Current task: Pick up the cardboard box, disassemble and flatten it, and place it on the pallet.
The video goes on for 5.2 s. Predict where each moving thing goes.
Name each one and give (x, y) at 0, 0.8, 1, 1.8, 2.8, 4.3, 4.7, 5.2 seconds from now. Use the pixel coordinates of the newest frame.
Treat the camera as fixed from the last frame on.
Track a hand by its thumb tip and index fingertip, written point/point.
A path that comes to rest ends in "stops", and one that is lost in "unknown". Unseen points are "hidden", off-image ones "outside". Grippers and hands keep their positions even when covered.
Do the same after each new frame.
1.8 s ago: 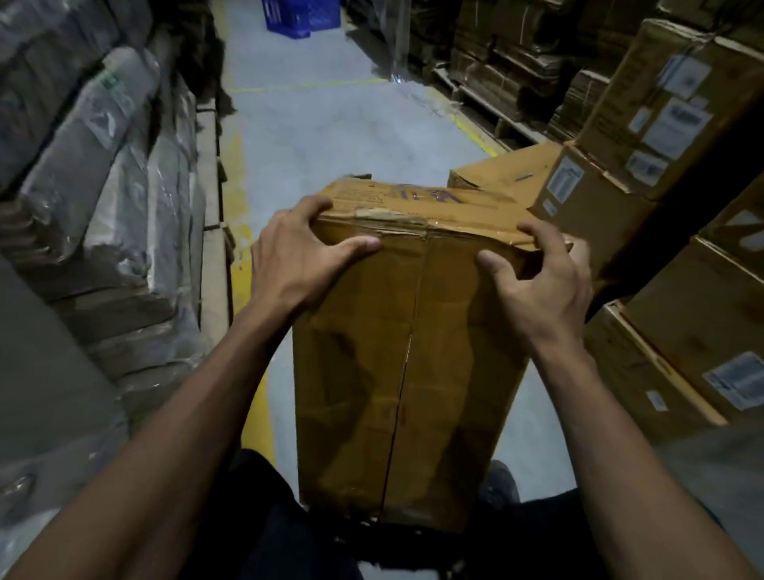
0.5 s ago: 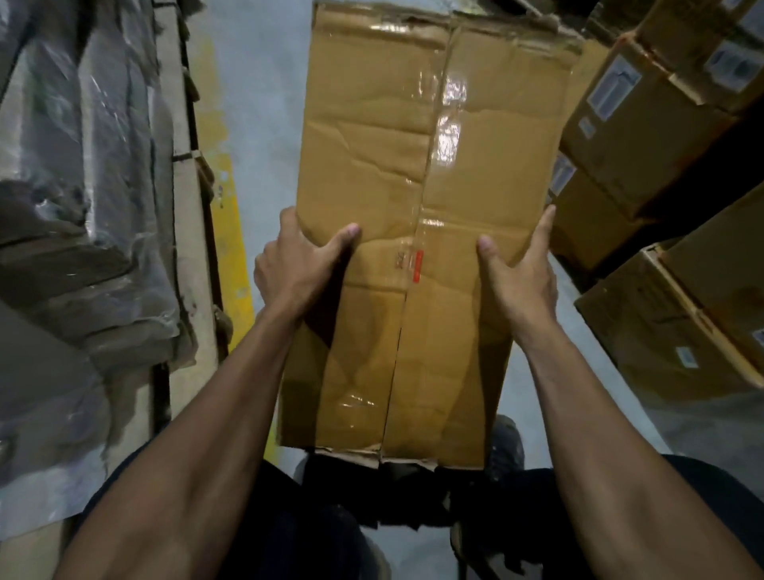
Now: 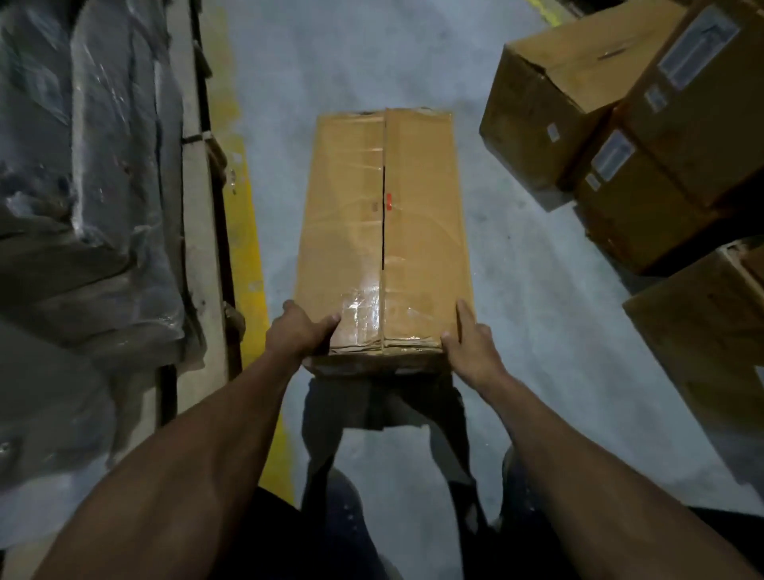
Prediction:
brown boAt cardboard box: (384, 239) (421, 312) (426, 311) (426, 306) (420, 308) (426, 311) (423, 282) (414, 280)
left hand: (338, 309)/(295, 309) (370, 409)/(314, 397) (378, 401)/(336, 360) (401, 335)/(368, 322) (333, 333)/(323, 346) (332, 333)/(321, 344) (335, 295)/(319, 306) (418, 325)/(411, 322)
right hand: (448, 326)/(464, 298) (489, 444)/(511, 407) (481, 407)/(502, 369) (457, 345)/(494, 314) (451, 347)/(473, 313) (499, 339)/(516, 351) (511, 307)/(513, 328) (523, 314)/(521, 334)

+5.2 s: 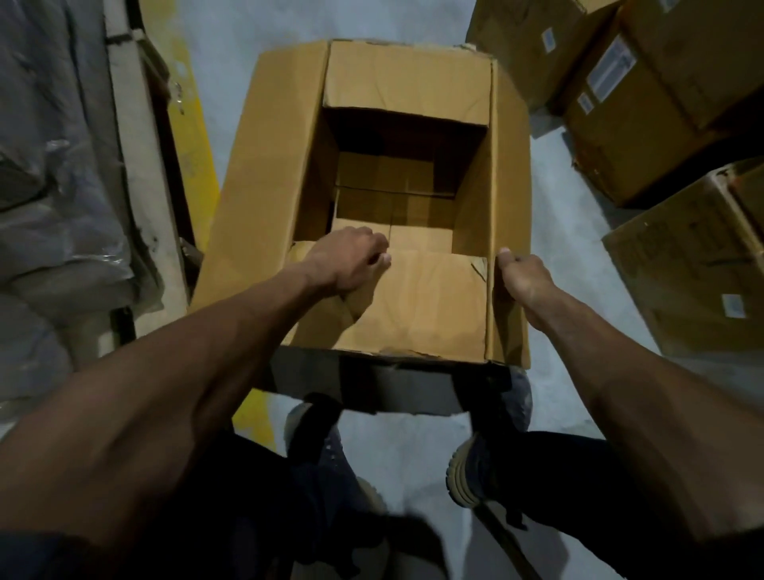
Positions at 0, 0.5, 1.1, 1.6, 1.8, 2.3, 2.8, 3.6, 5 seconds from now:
brown boAt cardboard box: (388, 209) (388, 219) (382, 221) (361, 266) (363, 285) (384, 291) (381, 249) (394, 231) (384, 250)
left hand: (393, 258)/(385, 256) (418, 323)/(382, 328) (398, 371)/(387, 357) (389, 440)/(376, 426) (389, 447)/(375, 429) (428, 203)/(421, 224) (403, 131)/(399, 134) (421, 122)/(407, 98) (294, 276)/(276, 272)
right hand: (503, 246)/(500, 268) (492, 286)/(491, 292) (470, 303)/(486, 293) (473, 363)/(481, 347) (475, 362)/(483, 353) (478, 225)/(509, 216) (476, 228)/(485, 226) (470, 225)/(479, 219) (470, 307)/(487, 297)

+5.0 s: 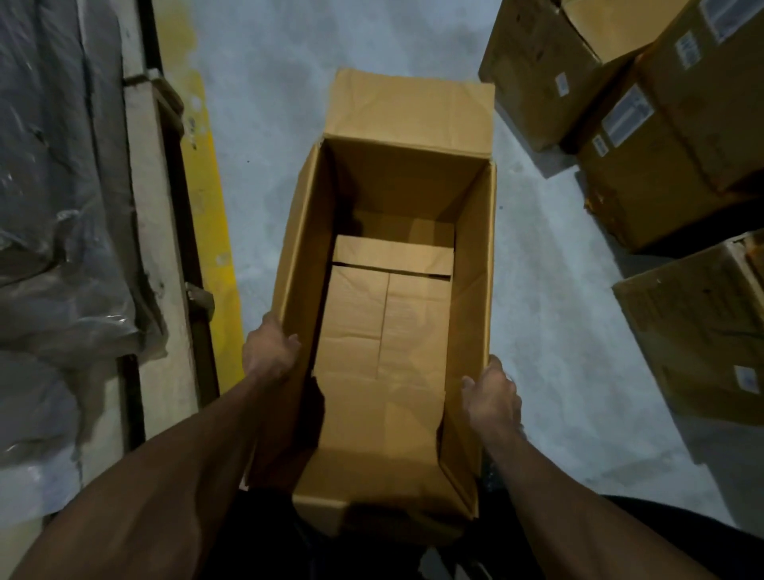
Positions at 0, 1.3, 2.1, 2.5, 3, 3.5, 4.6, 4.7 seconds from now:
brown boAt cardboard box: (382, 311) (427, 356) (409, 313) (399, 318) (415, 307) (433, 326) (568, 358) (571, 347)
left hand: (292, 334)/(275, 328) (263, 347)/(252, 376) (454, 433)/(440, 380) (450, 438)/(423, 455) (418, 385)/(411, 331) (271, 295)/(237, 267) (519, 489)/(471, 374) (493, 455)/(465, 390)
right hand: (467, 376)/(485, 363) (584, 396)/(587, 379) (589, 359)/(597, 359) (575, 342)/(588, 335) (589, 346)/(599, 341) (610, 382)/(604, 358) (612, 314)/(599, 304) (604, 308)/(590, 306)

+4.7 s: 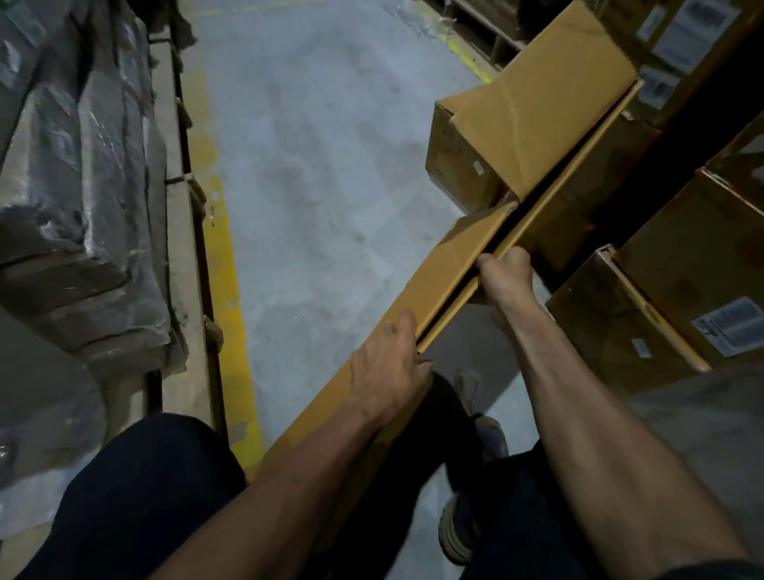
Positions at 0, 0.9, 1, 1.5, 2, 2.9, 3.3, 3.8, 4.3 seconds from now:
brown boAt cardboard box: (466, 281) (350, 227) (345, 215) (372, 182) (372, 258) (365, 254) (359, 253) (362, 259) (334, 229)
left hand: (429, 356)/(408, 316) (322, 205)/(315, 216) (314, 197)/(308, 210) (307, 152)/(313, 182) (352, 318)/(343, 326) (302, 345)/(286, 291) (277, 332)/(293, 289) (273, 329)/(297, 351) (268, 296)/(256, 293)
right hand: (482, 259)/(476, 262) (454, 297)/(480, 296) (457, 304)/(508, 312) (464, 280)/(469, 283) (435, 305)/(435, 301) (434, 305)/(433, 300) (432, 300)/(430, 293) (428, 304)/(428, 297) (397, 288)/(399, 274)

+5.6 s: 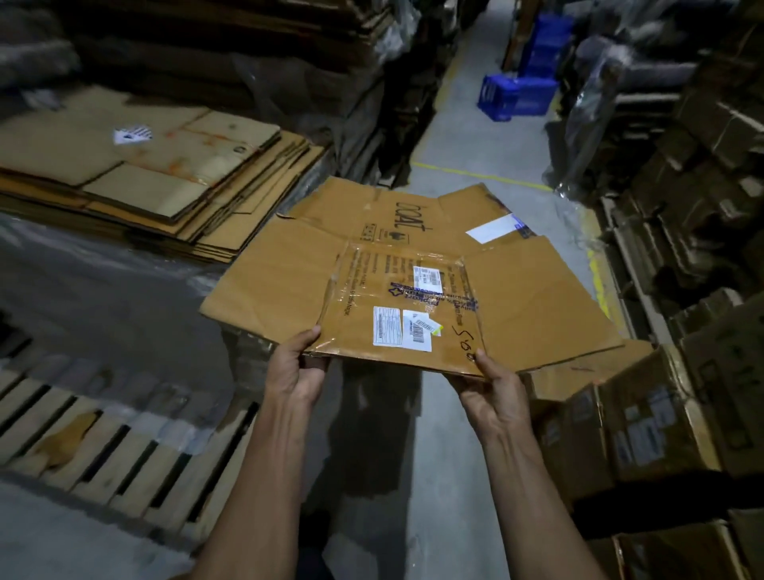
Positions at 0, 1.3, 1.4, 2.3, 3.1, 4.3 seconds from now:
brown boAt cardboard box: (406, 269) (166, 53) (163, 48) (161, 105) (161, 127) hidden
left hand: (328, 331)/(324, 326) (151, 119)/(136, 119) (158, 111)/(137, 113) (191, 179)/(199, 187) (304, 190)/(301, 195) outside
right hand: (466, 353)/(468, 340) (240, 106)/(238, 109) (240, 101)/(237, 102) (241, 146)/(241, 151) (338, 192)/(358, 196) outside

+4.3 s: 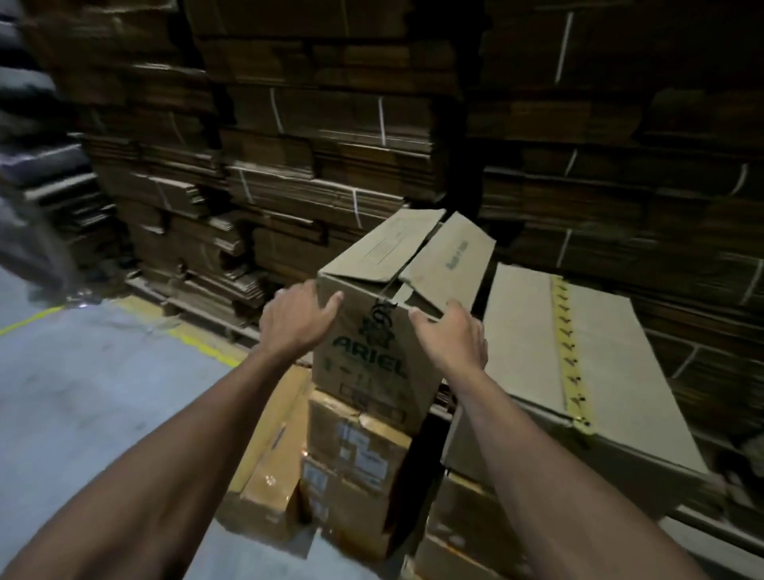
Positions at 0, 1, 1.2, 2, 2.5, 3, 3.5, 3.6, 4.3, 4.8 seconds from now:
beige Ariel cardboard box: (400, 311) (403, 298) (398, 297) (375, 275) (301, 408) outside outside outside outside outside
left hand: (341, 292)/(317, 298) (385, 239)/(376, 249) (377, 241)/(371, 253) (333, 232)/(324, 229) (206, 369)/(198, 358) outside outside outside outside outside
right hand: (414, 306)/(444, 303) (441, 263)/(462, 283) (429, 258)/(451, 279) (420, 245)/(446, 254) (364, 337)/(374, 329) outside/(300, 569) outside outside outside outside

